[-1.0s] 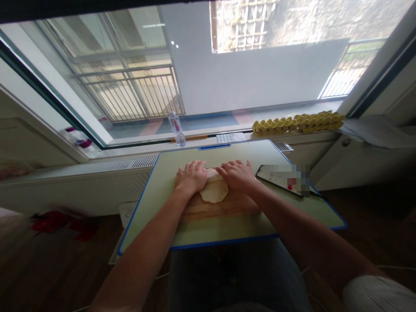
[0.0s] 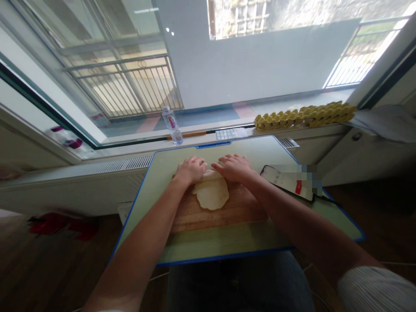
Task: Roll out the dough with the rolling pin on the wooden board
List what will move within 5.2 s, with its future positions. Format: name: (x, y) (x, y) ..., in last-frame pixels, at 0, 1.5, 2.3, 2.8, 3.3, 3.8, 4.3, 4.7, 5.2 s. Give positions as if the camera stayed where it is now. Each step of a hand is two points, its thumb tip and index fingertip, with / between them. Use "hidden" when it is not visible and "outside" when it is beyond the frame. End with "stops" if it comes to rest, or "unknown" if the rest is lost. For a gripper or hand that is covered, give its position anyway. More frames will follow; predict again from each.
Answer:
wooden rolling pin: (210, 174) (216, 177) (215, 177) (213, 175) (219, 184) (216, 177) (213, 173) (215, 177) (220, 185)
left hand: (205, 165)/(205, 163) (210, 171)/(208, 165) (210, 170)/(209, 164) (209, 165)/(208, 160) (216, 192)/(213, 177) (211, 169)/(210, 159) (208, 158)/(207, 154) (209, 169)/(209, 161) (219, 194)/(211, 177)
right hand: (212, 163)/(219, 162) (219, 169)/(223, 166) (219, 166)/(226, 167) (220, 166)/(227, 166) (219, 173)/(226, 170) (224, 166)/(228, 168) (224, 164)/(229, 167) (224, 164)/(230, 165) (222, 167)/(229, 167)

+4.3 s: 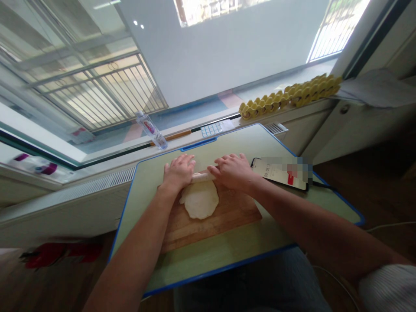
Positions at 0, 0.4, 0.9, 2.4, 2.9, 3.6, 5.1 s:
wooden rolling pin: (201, 177) (204, 181) (208, 190) (202, 176) (206, 181) (200, 179) (203, 175)
left hand: (193, 161)/(193, 156) (195, 173)/(195, 164) (208, 201)/(199, 182) (194, 168)/(195, 163) (200, 181)/(197, 171) (197, 186)/(195, 181) unknown

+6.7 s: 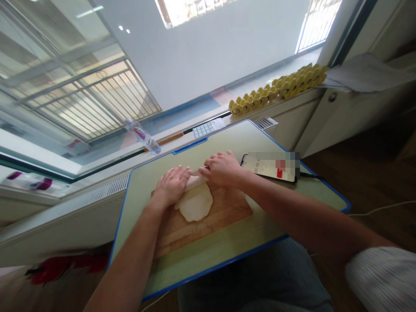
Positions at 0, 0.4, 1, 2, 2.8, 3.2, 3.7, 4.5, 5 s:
wooden rolling pin: (195, 182) (199, 183) (200, 186) (197, 182) (198, 181) (192, 177) (194, 179) (201, 190) (197, 181)
left hand: (188, 175)/(189, 169) (191, 183)/(189, 174) (197, 191)/(192, 178) (189, 179)/(189, 173) (190, 180)/(190, 172) (186, 168)/(186, 163) (187, 174)/(187, 167) (195, 194)/(188, 179) (191, 179)/(190, 169)
right hand: (200, 168)/(208, 171) (199, 171)/(208, 172) (198, 171)/(207, 172) (195, 171)/(207, 173) (196, 170)/(207, 169) (197, 166)/(207, 163) (197, 171)/(205, 170) (207, 195)/(210, 173) (194, 174)/(200, 168)

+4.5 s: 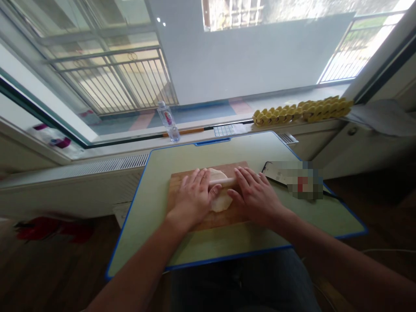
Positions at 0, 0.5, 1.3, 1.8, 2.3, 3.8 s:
wooden rolling pin: (222, 183) (218, 174) (223, 181) (221, 184) (220, 190) (218, 190)
left hand: (218, 185)/(210, 170) (215, 170)/(212, 162) (219, 181)/(218, 168) (210, 175)/(211, 169) (210, 188)/(212, 178) (213, 196)/(206, 179)
right hand: (229, 189)/(233, 170) (218, 167)/(222, 163) (229, 186)/(230, 169) (233, 200)/(234, 179) (235, 204)/(234, 181) (231, 195)/(229, 175)

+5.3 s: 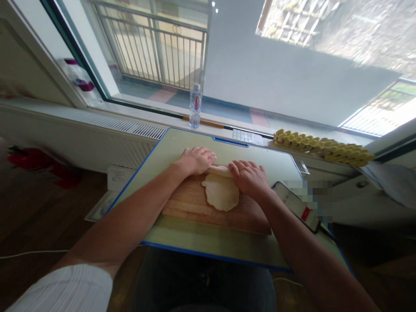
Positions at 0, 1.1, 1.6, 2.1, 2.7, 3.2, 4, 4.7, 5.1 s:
wooden rolling pin: (220, 171) (220, 188) (221, 198) (217, 194) (215, 186) (220, 197) (225, 208) (228, 199) (229, 187)
left hand: (214, 158)/(215, 155) (210, 185)/(212, 172) (206, 218)/(206, 190) (207, 205)/(205, 182) (211, 191)/(203, 171) (209, 214)/(206, 189) (209, 220)/(209, 205) (218, 197)/(215, 178) (221, 180)/(220, 169)
right hand: (231, 165)/(231, 163) (225, 208)/(235, 185) (223, 236)/(236, 203) (229, 206)/(232, 186) (228, 182)/(233, 171) (231, 205)/(239, 183) (234, 238)/(247, 208) (233, 220)/(245, 193) (235, 194)/(243, 179)

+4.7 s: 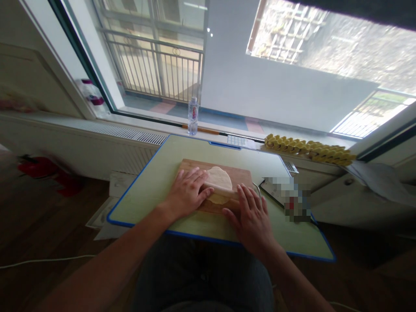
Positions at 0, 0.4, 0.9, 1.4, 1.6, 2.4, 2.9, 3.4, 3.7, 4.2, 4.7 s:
wooden rolling pin: (222, 192) (223, 182) (219, 174) (219, 180) (219, 180) (218, 176) stops
left hand: (213, 189)/(210, 174) (215, 176)/(215, 167) (214, 164)/(214, 160) (211, 171)/(214, 166) (212, 171)/(215, 164) (208, 164)/(209, 160) (208, 167)/(212, 161) (208, 166)/(211, 161) stops
right hand: (226, 208)/(236, 186) (228, 187)/(235, 176) (230, 170)/(229, 165) (228, 178)/(226, 171) (225, 179)/(226, 169) (230, 171)/(231, 167) stops

